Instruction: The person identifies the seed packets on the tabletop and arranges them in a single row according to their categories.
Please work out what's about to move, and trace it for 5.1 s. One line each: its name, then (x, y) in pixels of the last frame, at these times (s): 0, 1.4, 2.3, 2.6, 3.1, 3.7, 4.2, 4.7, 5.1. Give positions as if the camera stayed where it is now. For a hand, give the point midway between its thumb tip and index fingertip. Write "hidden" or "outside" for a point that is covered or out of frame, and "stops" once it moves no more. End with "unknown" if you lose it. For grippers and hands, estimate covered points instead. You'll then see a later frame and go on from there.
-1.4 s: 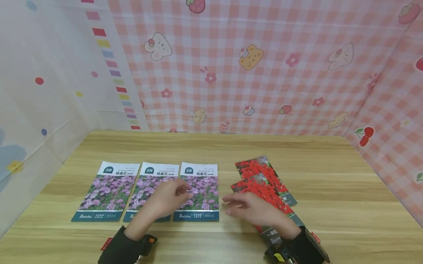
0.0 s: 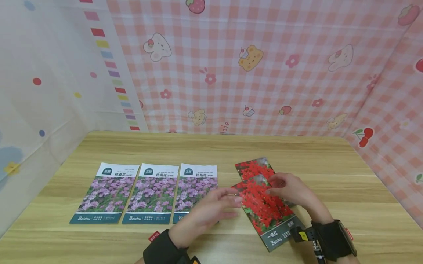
red flower seed packet: (266, 210) (279, 205) (283, 205) (283, 204) (283, 204) (282, 198) (269, 186) (259, 183) (251, 181)
red flower seed packet: (264, 180) (279, 179) (284, 180) stops
left hand: (236, 193) (264, 218) (264, 223) (263, 222) (259, 208) (250, 197) (244, 188) (236, 185) (230, 182)
right hand: (264, 184) (270, 191) (282, 189) (284, 189) (288, 189) (287, 182) (279, 173) (270, 172) (266, 176)

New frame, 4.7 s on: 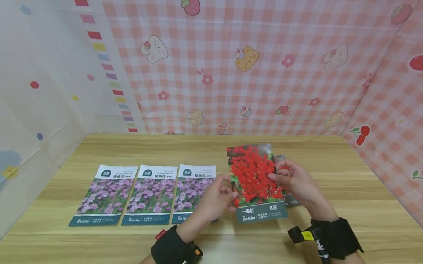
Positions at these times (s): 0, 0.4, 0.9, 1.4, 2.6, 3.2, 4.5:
red flower seed packet: (256, 183) (249, 180) (244, 183) (241, 187) (239, 191) stops
left hand: (234, 185) (228, 181) (222, 179) (223, 182) (229, 187) (230, 188) (241, 187)
right hand: (268, 171) (264, 175) (259, 181) (256, 183) (254, 185) (254, 185) (279, 168)

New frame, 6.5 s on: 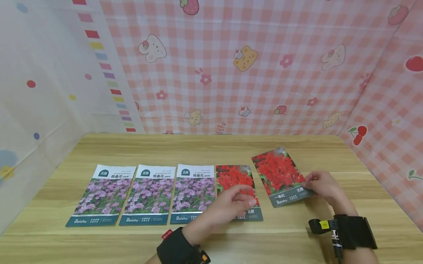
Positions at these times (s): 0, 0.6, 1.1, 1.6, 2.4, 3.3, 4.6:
red flower seed packet: (282, 176) (277, 159) (259, 165) (251, 166) (252, 170) (273, 177) (279, 190)
left hand: (252, 192) (241, 178) (236, 175) (229, 172) (230, 174) (250, 181) (266, 195)
right hand: (299, 182) (295, 169) (280, 173) (271, 180) (268, 181) (286, 183) (294, 196)

